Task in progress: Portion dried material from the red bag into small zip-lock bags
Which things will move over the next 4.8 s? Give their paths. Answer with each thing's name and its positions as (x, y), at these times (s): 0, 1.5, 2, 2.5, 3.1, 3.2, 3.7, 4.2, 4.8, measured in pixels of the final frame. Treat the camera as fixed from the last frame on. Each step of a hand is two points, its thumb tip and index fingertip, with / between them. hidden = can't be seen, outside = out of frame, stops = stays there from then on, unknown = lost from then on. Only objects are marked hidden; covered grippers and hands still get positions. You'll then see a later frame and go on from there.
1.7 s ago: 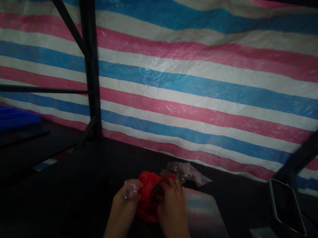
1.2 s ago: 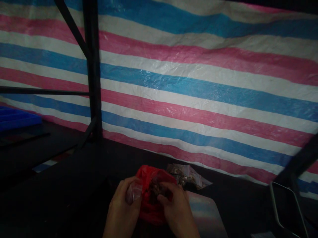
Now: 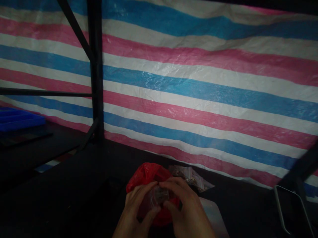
red plastic bag: (150, 182) (158, 193) (155, 194) (152, 193) (152, 194) (152, 195) (153, 199) (153, 174) (147, 196)
small clear zip-lock bag: (149, 200) (137, 195) (134, 196) (130, 196) (131, 197) (132, 196) (134, 196) (135, 200) (124, 197)
small clear plastic scoop cup: (162, 195) (167, 200) (162, 199) (161, 200) (160, 201) (159, 199) (160, 190) (141, 197) (149, 206)
left hand: (154, 203)/(155, 185) (146, 198)/(140, 180) (147, 193)/(138, 182) (142, 191)/(135, 182) (144, 193)/(136, 183) (145, 193)/(136, 183) (147, 187)/(141, 177) (145, 194)/(143, 185) (132, 198)/(129, 190)
right hand: (169, 205)/(154, 188) (181, 210)/(167, 198) (174, 209)/(161, 192) unknown

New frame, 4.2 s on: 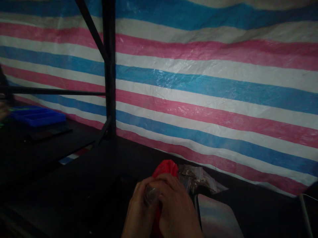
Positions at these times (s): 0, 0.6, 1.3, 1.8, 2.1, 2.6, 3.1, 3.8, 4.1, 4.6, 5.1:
red plastic bag: (165, 172) (159, 193) (171, 204) (168, 202) (166, 202) (169, 204) (166, 204) (169, 176) (168, 206) (166, 204) (159, 202)
small clear zip-lock bag: (148, 196) (137, 192) (151, 196) (149, 191) (146, 191) (147, 192) (145, 195) (153, 198) (149, 193) (147, 201) (143, 204)
small clear plastic scoop cup: (154, 194) (162, 203) (177, 198) (175, 195) (171, 195) (170, 195) (172, 206) (159, 192) (173, 196) (176, 212) (167, 203)
left hand: (158, 191)/(155, 182) (145, 193)/(142, 185) (160, 197)/(157, 195) (160, 187)/(157, 187) (157, 185)/(153, 184) (160, 186)/(154, 187) (157, 189)/(154, 187) (162, 192)/(160, 185) (159, 188)/(157, 185) (155, 192)/(152, 192) (153, 192)/(152, 193)
right hand: (162, 198)/(144, 188) (172, 214)/(158, 203) (186, 207)/(174, 193) (181, 200)/(171, 187) (176, 205)/(166, 192) (179, 205)/(170, 193) (182, 218)/(169, 203) (167, 200)/(150, 189) (178, 203)/(167, 191) (189, 225)/(172, 210) (176, 217)/(165, 203)

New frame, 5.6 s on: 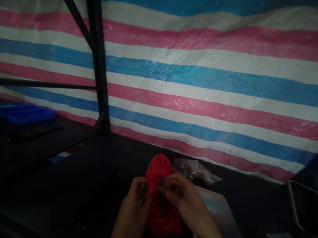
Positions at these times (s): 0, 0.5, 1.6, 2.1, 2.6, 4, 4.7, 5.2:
red plastic bag: (161, 196) (164, 166) (163, 191) (158, 187) (172, 198) (160, 205) (160, 204) (156, 204)
small clear zip-lock bag: (142, 193) (148, 194) (144, 192) (136, 191) (153, 208) (136, 197) (143, 187) (140, 188)
small clear plastic scoop cup: (162, 184) (154, 190) (169, 195) (175, 175) (176, 177) hidden (164, 201) (162, 191)
left hand: (156, 189)/(152, 184) (161, 190)/(154, 179) (155, 187)/(146, 186) (141, 191)/(137, 186) (151, 190)/(149, 186) (144, 185)/(144, 166) (148, 185)/(148, 182) (142, 186)/(146, 185)
right hand: (166, 195)/(161, 184) (163, 198)/(146, 188) (176, 201)/(167, 188) (176, 181)/(168, 174) (179, 181)/(174, 186) unknown

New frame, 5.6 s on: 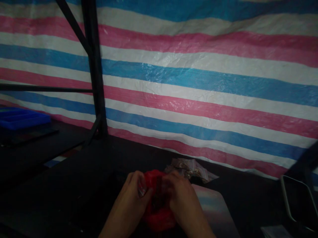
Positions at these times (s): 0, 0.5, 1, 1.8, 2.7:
red plastic bag: (157, 200) (150, 202) (152, 201) (151, 200) (154, 198)
small clear zip-lock bag: (142, 188) (133, 184) (131, 185) (132, 183) (135, 180)
small clear plastic scoop cup: (166, 187) (158, 186) (162, 187) (157, 186) (162, 180)
left hand: (148, 186)/(146, 186) (142, 185)/(139, 183) (143, 182)/(141, 181) (144, 178)/(139, 180) (141, 174)/(137, 163)
right hand: (174, 193)/(159, 183) (163, 192)/(151, 180) (165, 193)/(154, 181) (163, 192)/(154, 178) (165, 182)/(153, 173)

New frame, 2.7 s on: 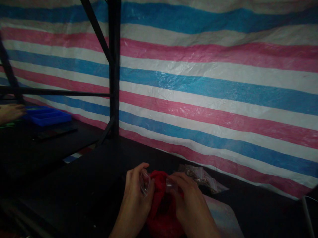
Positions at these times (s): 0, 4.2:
small clear zip-lock bag: (145, 183) (176, 209)
right hand: (174, 188)/(163, 177) (178, 191)/(176, 185)

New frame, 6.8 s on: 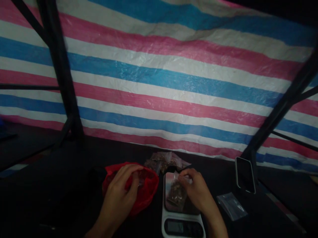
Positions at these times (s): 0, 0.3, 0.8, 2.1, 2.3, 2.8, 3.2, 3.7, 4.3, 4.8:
small clear zip-lock bag: (176, 192) (135, 180) (109, 178) (125, 171) (122, 170) (176, 190) (178, 191) (178, 191) (178, 189) (140, 181)
small clear plastic scoop cup: (141, 181) (138, 183) (135, 185) (142, 161) (134, 180) hidden hidden hidden (140, 175) hidden
left hand: (140, 173)/(144, 169) (145, 179)/(147, 168) (122, 173)/(120, 175) (132, 169)/(131, 164) (132, 168)/(127, 160) (153, 175)/(142, 157) (144, 169)/(139, 159) (138, 170)/(134, 162) (130, 168)/(127, 159) (147, 182)/(143, 163)
right hand: (180, 176)/(177, 178) (144, 170)/(142, 167) (140, 191)/(129, 182) (144, 169)/(134, 162) (140, 176)/(136, 164) (183, 173)/(181, 177) (200, 167)/(196, 168) (190, 167)/(186, 167) (183, 173)/(180, 174) (151, 171)/(147, 175)

